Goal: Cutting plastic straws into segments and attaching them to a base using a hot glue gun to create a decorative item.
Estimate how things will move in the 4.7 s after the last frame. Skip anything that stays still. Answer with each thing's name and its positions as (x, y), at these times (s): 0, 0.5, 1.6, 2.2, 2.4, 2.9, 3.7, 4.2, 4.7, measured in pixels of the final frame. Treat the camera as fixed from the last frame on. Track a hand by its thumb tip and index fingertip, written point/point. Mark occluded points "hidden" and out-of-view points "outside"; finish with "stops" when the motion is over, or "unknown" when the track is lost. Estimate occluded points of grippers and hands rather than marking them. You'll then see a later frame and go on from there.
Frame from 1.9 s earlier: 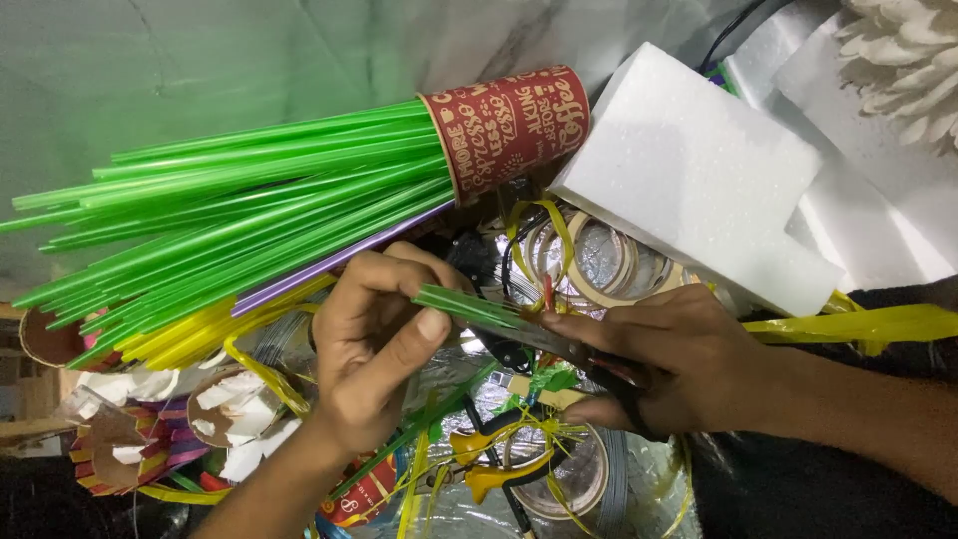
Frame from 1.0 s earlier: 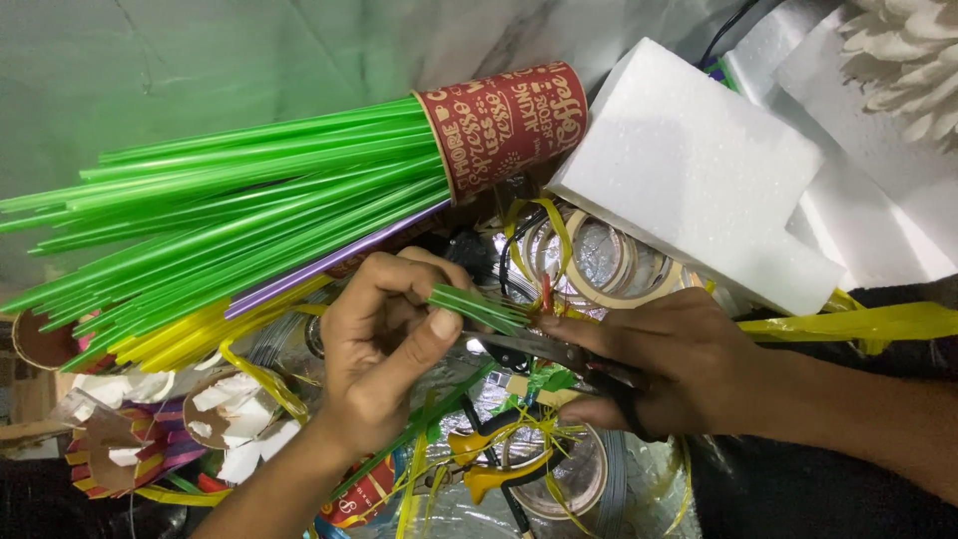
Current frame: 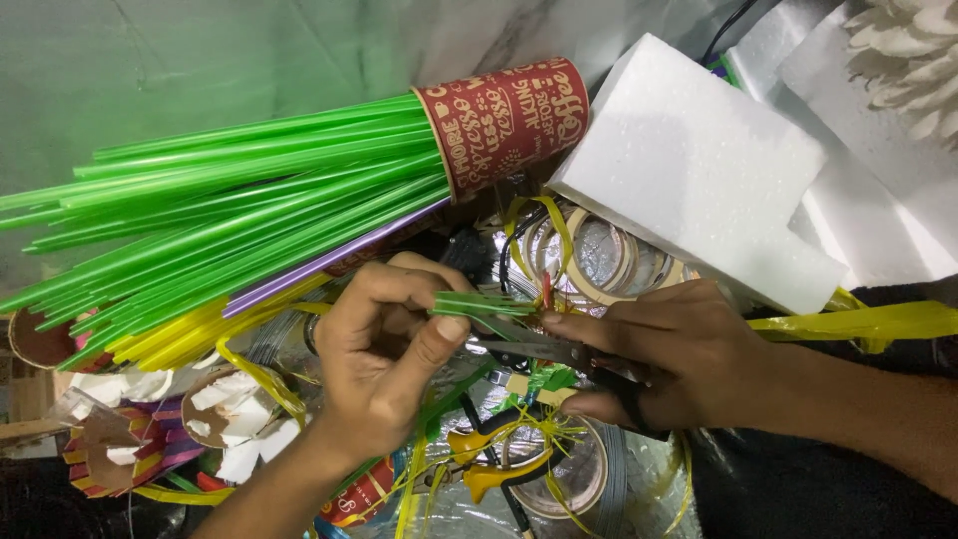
black-handled scissors: (578, 353) (578, 349) (579, 336) stops
right hand: (562, 408)/(552, 322) (562, 402)/(552, 317) (572, 344)/(564, 296) (579, 341)/(569, 294) (572, 343)/(564, 295) (573, 341)/(569, 291) (574, 344)/(569, 295) stops

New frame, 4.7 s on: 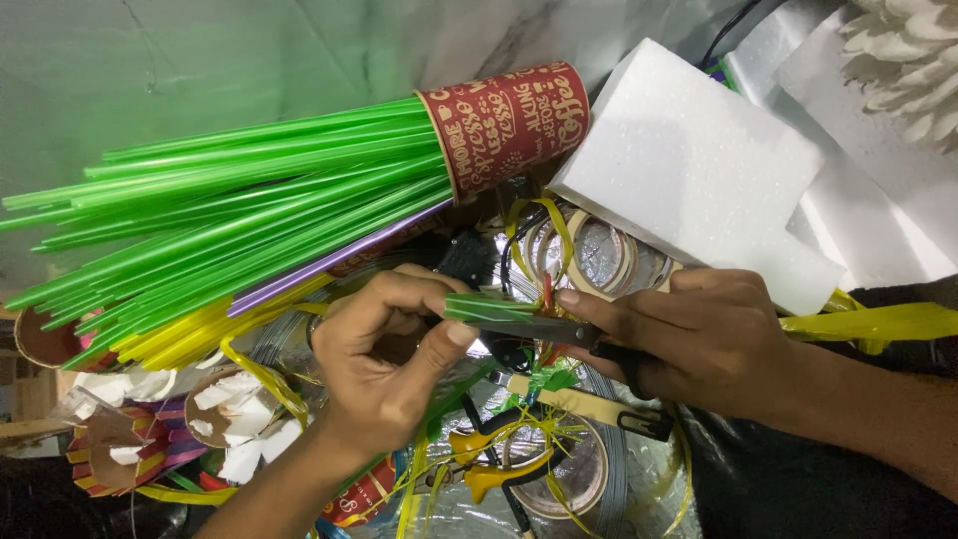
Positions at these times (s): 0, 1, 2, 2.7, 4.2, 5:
short fringed green straw piece: (489, 310) (499, 316) (509, 331) (510, 332) (519, 337) (522, 335)
left hand: (468, 320)/(457, 319) (479, 326)/(470, 318) (482, 335)/(478, 325) (484, 345)/(479, 332) (495, 354)/(490, 344) (504, 352)/(498, 339)
right hand: (579, 347)/(571, 297) (585, 352)/(572, 298) (595, 346)/(580, 298) (591, 360)/(575, 301) (588, 368)/(573, 301) (578, 363)/(574, 304)

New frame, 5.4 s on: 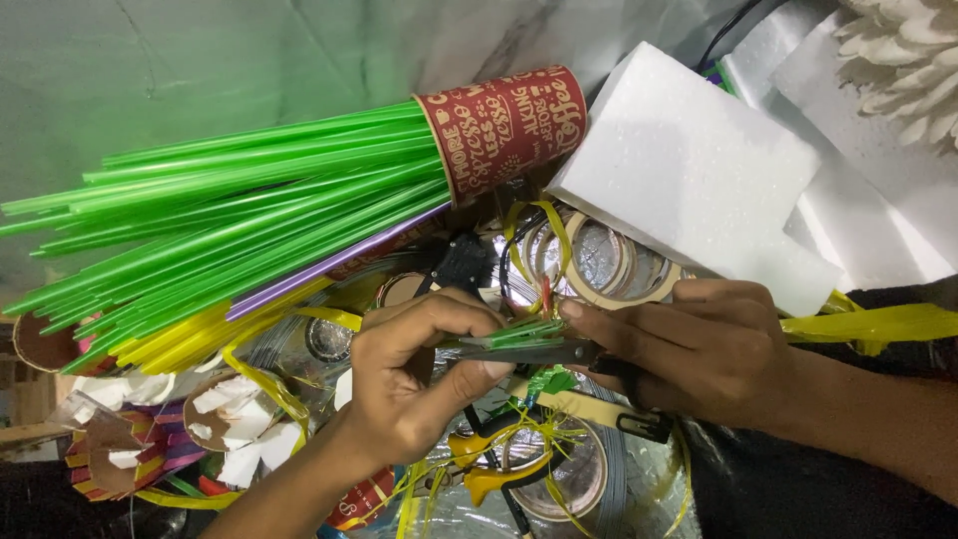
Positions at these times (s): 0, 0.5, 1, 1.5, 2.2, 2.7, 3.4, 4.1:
black-handled scissors: (581, 352) (577, 341) (576, 355) (577, 355) (579, 350) (579, 349) (605, 365) (607, 379)
short fringed green straw piece: (522, 334) (464, 305) (460, 303) (474, 303) (471, 301) (472, 303) (511, 323) (509, 340)
left hand: (504, 358)/(502, 344) (442, 322)/(435, 313) (444, 319)/(433, 315) (456, 321)/(450, 319) (463, 324)/(448, 320) (459, 326)/(447, 317) (490, 346)/(483, 336) (491, 360)/(488, 353)
right hand: (589, 366)/(574, 306) (559, 380)/(564, 301) (574, 428)/(556, 324) (570, 417)/(554, 322) (563, 389)/(556, 313) (565, 392)/(558, 314) (593, 394)/(587, 325) (596, 408)/(586, 339)

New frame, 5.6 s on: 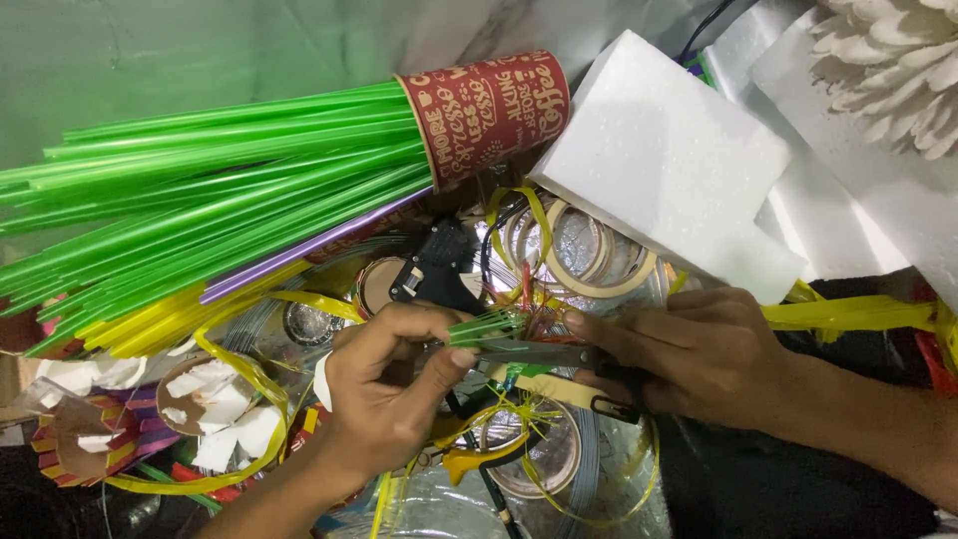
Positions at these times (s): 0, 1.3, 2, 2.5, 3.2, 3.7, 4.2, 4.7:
black-handled scissors: (585, 356) (587, 347) (587, 345) stops
short fringed green straw piece: (486, 328) (491, 323) (494, 322) (497, 319) (503, 319) stops
right hand: (581, 372)/(577, 313) (597, 358)/(580, 302) (594, 356)/(581, 299) (598, 358)/(583, 303) (609, 351)/(584, 298) (601, 350)/(584, 298) (585, 355)/(581, 299) (606, 350)/(583, 300)

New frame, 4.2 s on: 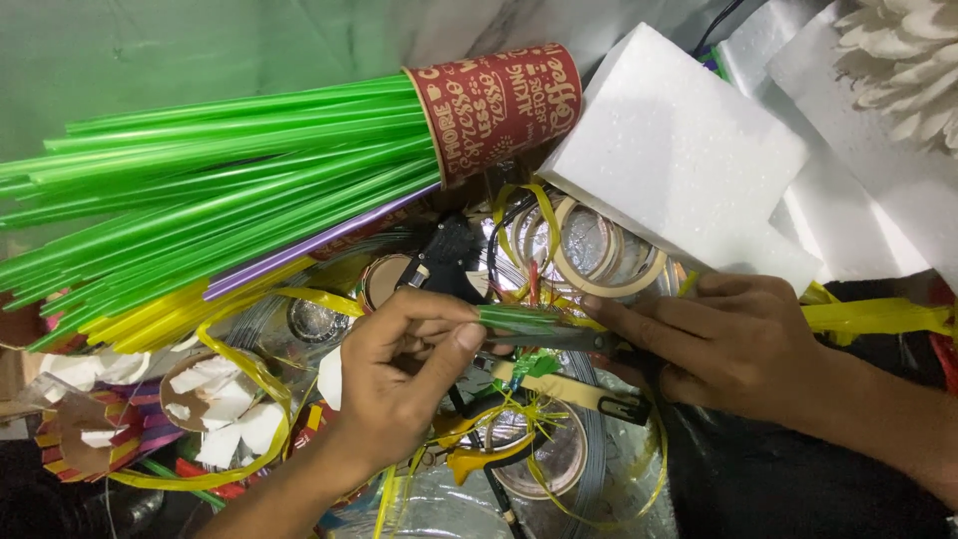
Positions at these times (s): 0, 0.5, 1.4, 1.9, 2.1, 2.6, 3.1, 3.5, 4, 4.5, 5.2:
short fringed green straw piece: (518, 316) (519, 321) (521, 324) (524, 326) (526, 325) (526, 327) (528, 328) (529, 331) (532, 332) stops
left hand: (475, 335)/(477, 321) (474, 339)/(475, 326) (476, 336)/(475, 324) (481, 340)/(478, 328) (485, 342)/(483, 330) (484, 342)/(482, 330) (487, 345)/(485, 333) (490, 347)/(488, 334) (490, 345)/(490, 330) (490, 343)/(493, 335) (497, 351)/(494, 334)
right hand: (595, 356)/(591, 299) (616, 352)/(594, 300) (611, 349)/(594, 300) (610, 352)/(593, 301) (599, 359)/(589, 300) (615, 357)/(591, 302) (613, 352)/(591, 303) (611, 354)/(593, 305) (601, 356)/(588, 303) (623, 343)/(591, 301) (618, 345)/(595, 303)

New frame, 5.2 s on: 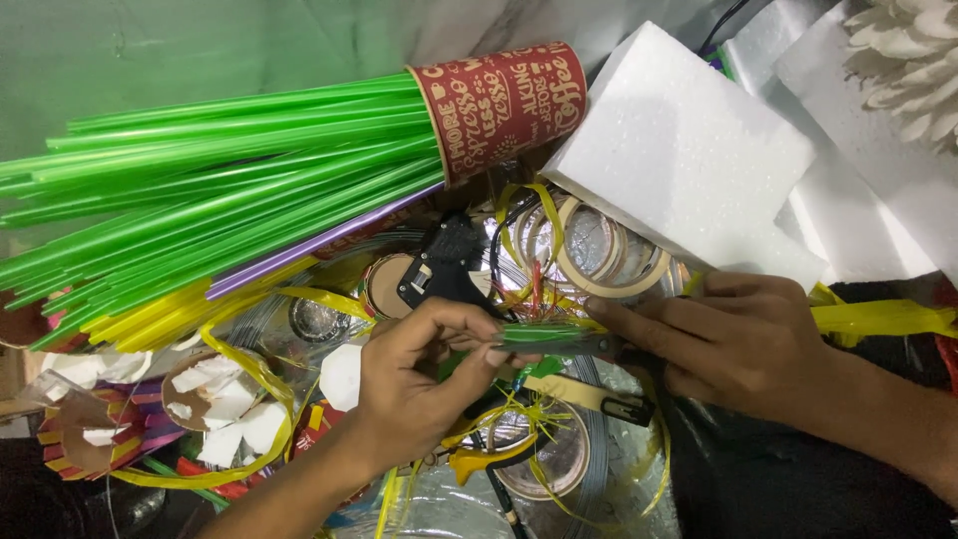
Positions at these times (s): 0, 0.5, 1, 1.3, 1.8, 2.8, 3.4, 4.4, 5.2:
black-handled scissors: (605, 346) (604, 346) (601, 353) (601, 354) (600, 354) (593, 381) (600, 387) (608, 389) (601, 385)
short fringed green straw piece: (542, 334) (545, 334) (549, 342) (549, 342) (545, 342) (479, 323) (479, 317) (491, 327) (502, 331)
left hand: (500, 352)/(497, 336) (503, 354)/(501, 336) (505, 357)/(507, 334) (504, 359)/(506, 336) (503, 356)/(503, 340) (433, 336)/(429, 337) (433, 329)/(430, 327) (449, 335)/(447, 335) (462, 337)/(456, 334)
right hand: (621, 346)/(598, 304) (613, 352)/(595, 302) (617, 362)/(593, 313) (619, 360)/(595, 312) (598, 365)/(587, 308) (629, 466)/(583, 359) (649, 481)/(574, 372) (659, 487)/(575, 386) (630, 477)/(564, 365)

